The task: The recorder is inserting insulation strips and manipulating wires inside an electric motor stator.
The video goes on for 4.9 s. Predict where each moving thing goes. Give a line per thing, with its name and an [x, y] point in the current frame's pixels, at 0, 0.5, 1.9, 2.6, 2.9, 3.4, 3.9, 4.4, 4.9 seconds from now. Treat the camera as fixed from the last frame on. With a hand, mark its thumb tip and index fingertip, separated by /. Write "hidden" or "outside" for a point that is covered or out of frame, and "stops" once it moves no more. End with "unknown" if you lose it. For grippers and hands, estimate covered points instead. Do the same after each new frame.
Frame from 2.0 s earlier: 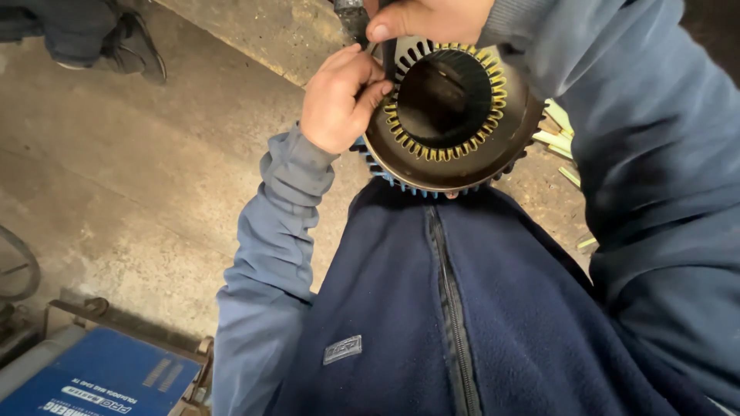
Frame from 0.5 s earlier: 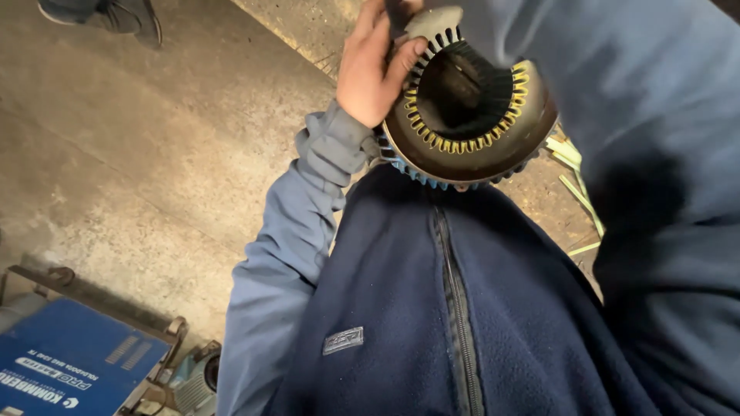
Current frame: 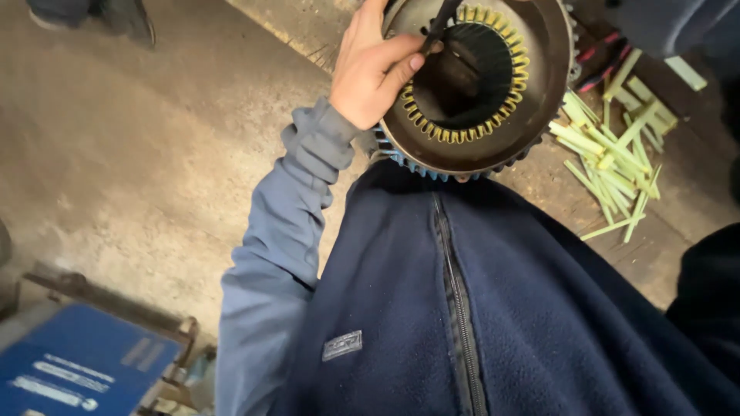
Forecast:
thin black-handled knife: hidden [472, 52] [488, 67] [526, 64] [512, 55] [436, 58] [522, 82] [609, 107] [468, 154]
left hand: [417, 60]/[429, 44] [446, 124]/[457, 101] [456, 102]/[472, 68] [451, 109]/[470, 70] [457, 113]/[466, 79] [468, 137]/[480, 116] [479, 173]/[485, 161] [497, 177]/[506, 157] [505, 162]/[519, 135]

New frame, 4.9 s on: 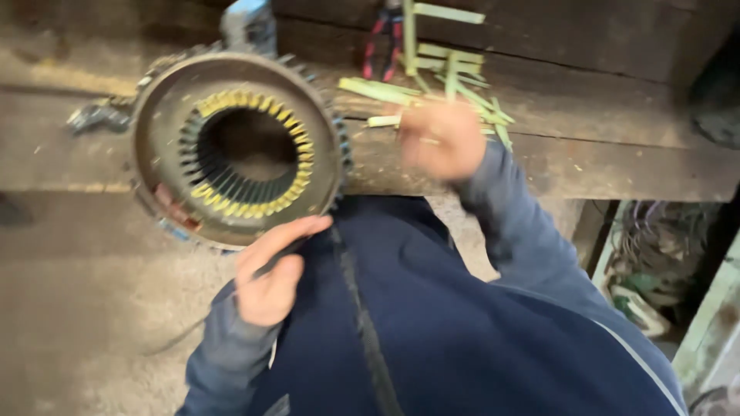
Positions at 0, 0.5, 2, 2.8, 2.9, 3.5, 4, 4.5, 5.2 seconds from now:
thin black-handled knife: [266, 268] [223, 281] [246, 262] [251, 260] [247, 254] [247, 280] [242, 275] [241, 277] [222, 266]
red and blue handled pliers: [385, 35] [378, 60] [189, 224] [158, 224] [174, 217] [158, 231] [143, 245] [129, 259] [119, 262]
left hand: [298, 257]/[308, 220] [269, 241]/[275, 220] [258, 262]/[260, 258] [262, 261]/[265, 257] [257, 258]/[260, 254] [259, 280]/[262, 276] [255, 275]/[255, 270] [253, 277]/[253, 272] [239, 269]/[239, 263]
right hand: [405, 135]/[388, 115] [390, 84]/[355, 52] [163, 245]/[158, 156] [143, 236]/[123, 207] [150, 223]/[135, 183] [145, 228]/[127, 194] [143, 236]/[122, 203] [133, 253]/[112, 218] [137, 251]/[134, 219]

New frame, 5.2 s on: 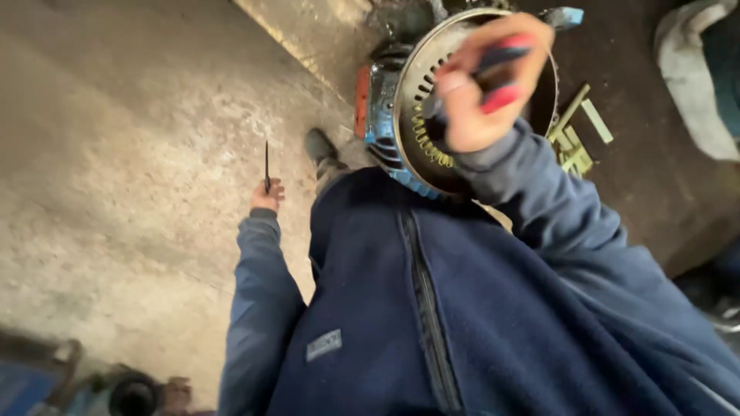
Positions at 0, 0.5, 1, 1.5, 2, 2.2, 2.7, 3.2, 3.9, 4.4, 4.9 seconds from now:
thin black-handled knife: [267, 170] [262, 162] [321, 167] [381, 175] [480, 220] [521, 193] [428, 151] [422, 151] [403, 142] hidden hidden
red and blue handled pliers: [481, 83] [507, 81] [573, 218] [537, 135] [560, 151] stops
left hand: [279, 183]/[281, 179] [264, 174]/[264, 162] [332, 163]/[328, 161] [389, 173]/[389, 158] [456, 226]/[464, 178] [401, 191]/[403, 150] [363, 165]/[367, 135] [361, 156]/[370, 132] [360, 152]/[369, 129] [353, 153]/[364, 125] [348, 150]/[358, 121]
right hand: [432, 89]/[479, 63] [476, 83]/[510, 42] [609, 210]/[589, 206] [522, 146]/[541, 117] [460, 225]/[451, 203] [522, 197]/[499, 194] [442, 170]/[443, 154] [436, 165]/[436, 151] [426, 160]/[419, 142] [398, 150]/[405, 146] [379, 143]/[387, 143]

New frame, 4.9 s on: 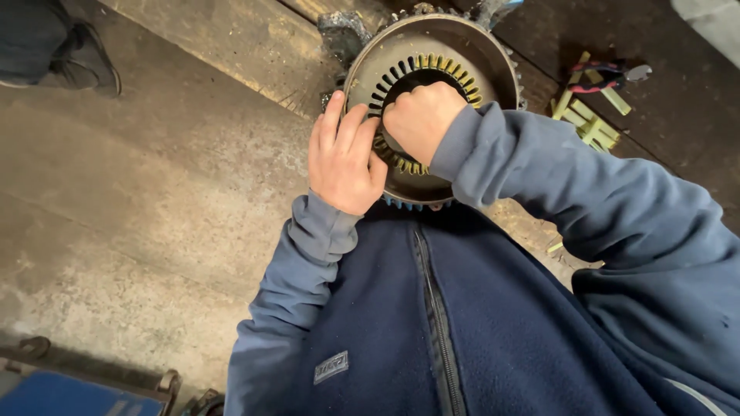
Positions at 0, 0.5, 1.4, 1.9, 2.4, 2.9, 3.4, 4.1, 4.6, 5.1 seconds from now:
thin black-handled knife: hidden hidden [444, 130] [440, 131] [430, 115] [418, 119] [422, 118] [419, 119] hidden hidden
left hand: [371, 152]/[373, 118] [364, 150]/[372, 117] [377, 138]/[374, 125] [381, 133]/[375, 124] [379, 132]/[374, 125] [380, 131]/[373, 123] [380, 132]/[373, 125] [376, 134]/[371, 128] [375, 134]/[372, 127] [369, 138]/[374, 126]
right hand: [403, 131]/[413, 128] [395, 128]/[403, 127] [468, 143]/[473, 132] [465, 141]/[463, 125] [460, 114]/[468, 106] [455, 114]/[452, 108] [457, 113]/[458, 109] [450, 115]/[455, 111] [424, 138]/[433, 129] [411, 122]/[417, 113]

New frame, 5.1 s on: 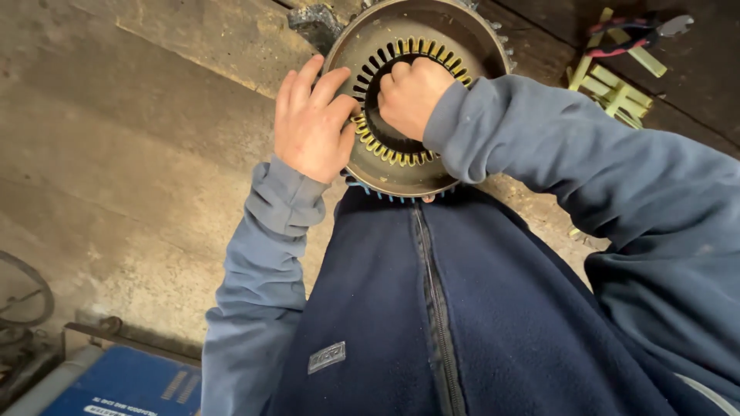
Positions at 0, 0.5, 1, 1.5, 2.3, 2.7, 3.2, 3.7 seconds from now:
thin black-handled knife: hidden hidden hidden [416, 112] [652, 226] [628, 182] [543, 110] [490, 93]
folded yellow-green insulation strip: hidden hidden hidden [329, 125] [549, 146] [662, 151] hidden hidden
left hand: [349, 125]/[351, 112] [348, 117]/[354, 109] [345, 120]/[342, 108] [342, 127]/[334, 114] [529, 201]/[555, 170] [544, 201]/[555, 177] [524, 186]/[527, 168] [507, 182]/[502, 117]
right hand: [395, 107]/[401, 97] [384, 115]/[391, 108] [398, 106]/[405, 103] [447, 121]/[451, 103] [654, 233]/[664, 229] [632, 193]/[636, 185] [575, 111]/[570, 94] [541, 98]/[509, 79]

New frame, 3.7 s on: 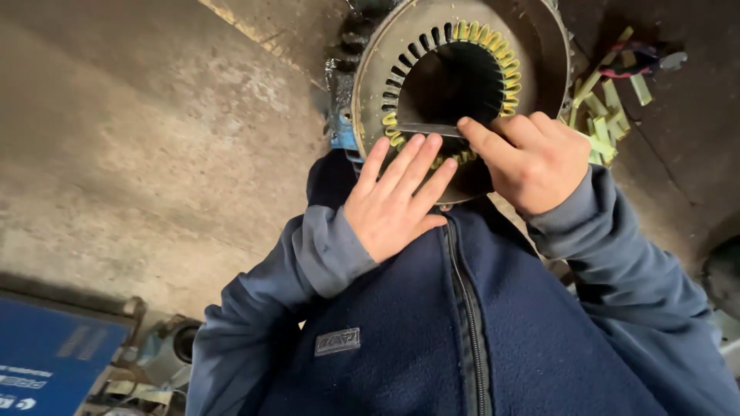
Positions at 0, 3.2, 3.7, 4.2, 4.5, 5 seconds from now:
thin black-handled knife: [442, 129] [444, 120] [430, 121] [428, 112] [463, 113] [446, 136]
left hand: [438, 225]/[449, 161] [436, 221]/[423, 165] [440, 225]/[438, 173] [433, 226]/[439, 176] [427, 221]/[438, 186] [429, 226]/[443, 175]
right hand: [492, 150]/[465, 122] [486, 123]/[484, 119] [484, 122]/[465, 117] [503, 106]/[483, 105] [516, 111]/[516, 112] [507, 135]/[484, 118]

